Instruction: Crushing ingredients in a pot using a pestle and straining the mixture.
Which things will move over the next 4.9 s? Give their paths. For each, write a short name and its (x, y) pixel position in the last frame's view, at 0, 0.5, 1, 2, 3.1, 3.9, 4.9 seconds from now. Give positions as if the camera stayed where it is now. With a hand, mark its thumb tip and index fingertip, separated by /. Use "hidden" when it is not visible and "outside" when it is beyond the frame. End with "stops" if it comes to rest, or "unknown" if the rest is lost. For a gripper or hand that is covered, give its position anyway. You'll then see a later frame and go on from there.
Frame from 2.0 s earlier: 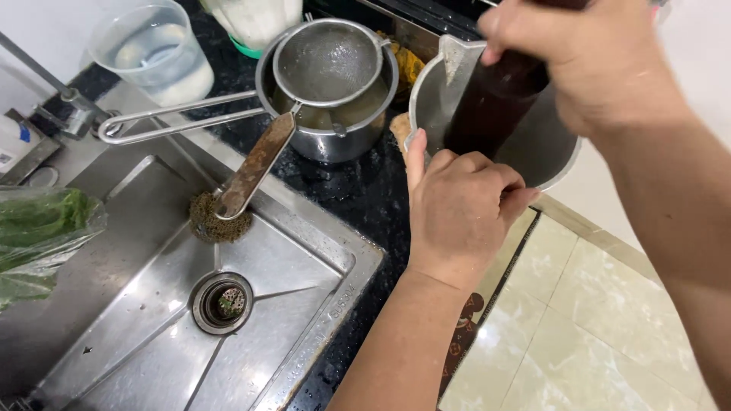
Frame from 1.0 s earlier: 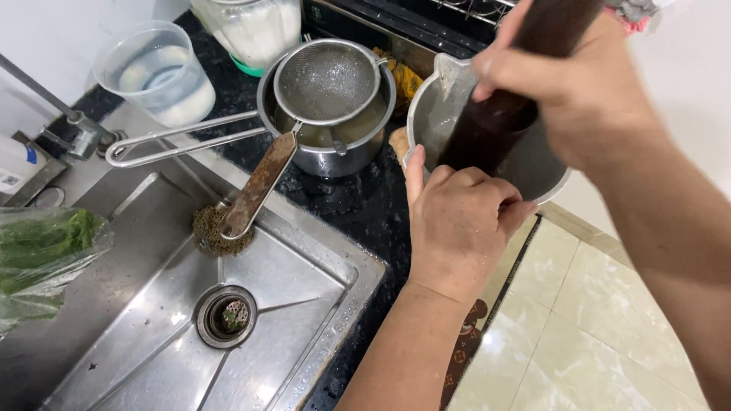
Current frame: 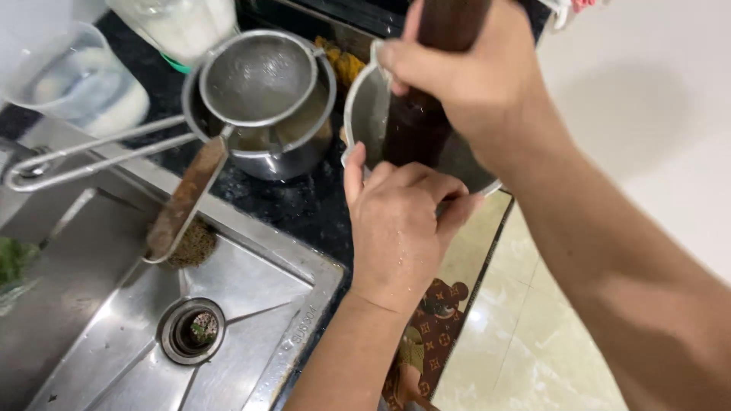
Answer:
dark wooden pestle: (434, 74) (420, 97) (411, 94) (433, 66) (436, 59) (431, 48) (425, 67)
right hand: (399, 48)/(416, 61) (416, 55)/(416, 73) (402, 57)/(401, 66) (391, 52)/(413, 40) (390, 53)/(409, 43) (377, 56)/(395, 50) (381, 76)/(398, 59)

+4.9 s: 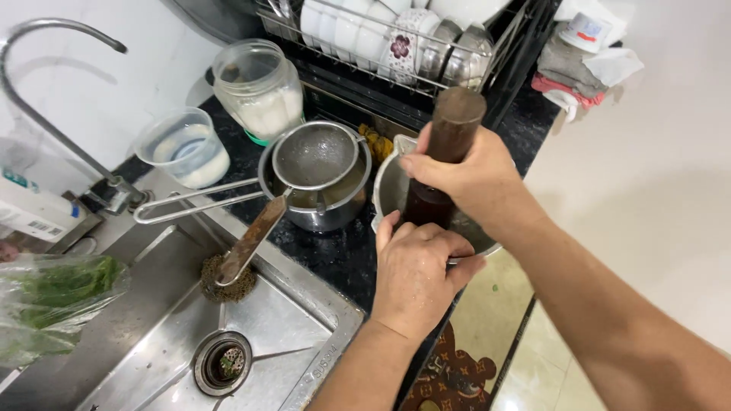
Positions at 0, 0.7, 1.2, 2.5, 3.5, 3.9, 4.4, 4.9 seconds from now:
dark wooden pestle: (443, 159) (459, 152) (453, 172) (459, 175) (470, 160) (462, 164) (458, 169) (452, 162)
left hand: (475, 260)/(461, 256) (467, 272)/(463, 266) (465, 273)/(460, 268) (432, 223)/(420, 201) (395, 210)/(384, 163) stops
right hand: (410, 162)/(424, 151) (431, 149)/(438, 141) (427, 165)/(435, 159) (429, 180)/(435, 171) (434, 161)/(444, 158) (431, 170)/(439, 164) (433, 168)/(440, 161) (426, 182)/(429, 167)

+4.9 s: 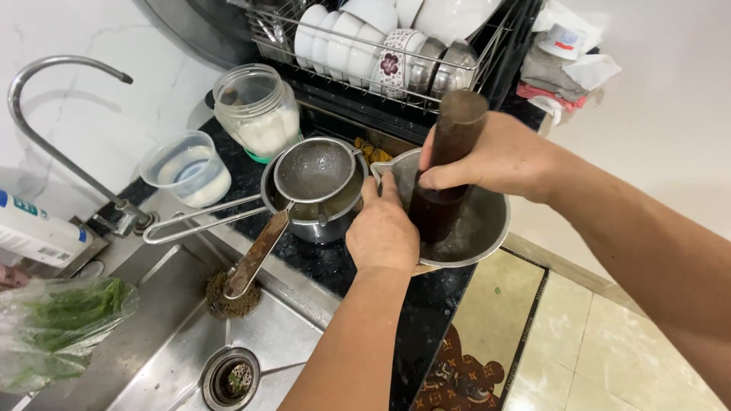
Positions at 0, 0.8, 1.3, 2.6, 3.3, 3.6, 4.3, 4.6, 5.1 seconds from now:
dark wooden pestle: (448, 167) (464, 162) (470, 163) (481, 207) (457, 205) (443, 204) (465, 190) (445, 186) (442, 179)
left hand: (395, 216)/(384, 173) (391, 220)/(384, 173) (397, 220)/(388, 173) (402, 220)/(386, 172) (401, 225)/(372, 171) stops
right hand: (423, 187)/(426, 172) (442, 176)/(443, 162) (447, 177)/(450, 165) (453, 216)/(464, 200) (436, 214)/(439, 187) (424, 219)/(430, 194) (440, 208)/(441, 181) (425, 207)/(423, 180) (420, 200)/(418, 174)

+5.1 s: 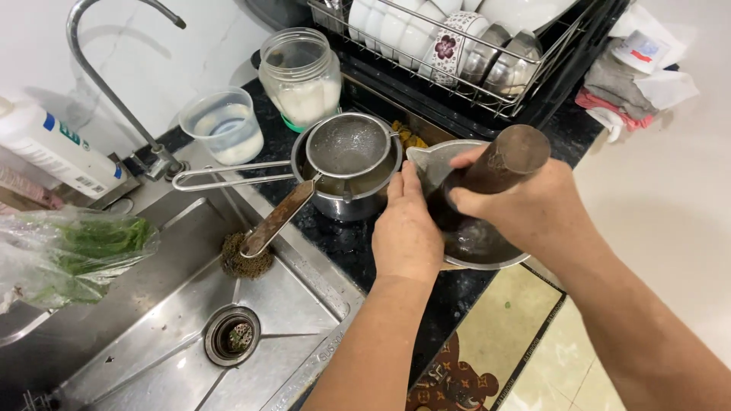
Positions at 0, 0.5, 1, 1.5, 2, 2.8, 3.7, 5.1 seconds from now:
dark wooden pestle: (485, 179) (486, 182) (484, 169) (490, 166) (476, 175) (471, 177) (486, 170) (684, 130)
left hand: (423, 213)/(405, 161) (417, 211)/(403, 161) (409, 211)/(399, 161) (409, 214)/(402, 161) (405, 212)/(397, 161) (406, 209)/(399, 160) (405, 210)/(396, 160) (480, 155)/(480, 119)
right hand: (457, 198)/(460, 170) (460, 199)/(465, 172) (459, 193)/(464, 164) (464, 192)/(470, 163) (455, 199)/(458, 170) (451, 204)/(453, 174) (459, 194)/(463, 164) (610, 145)/(628, 105)

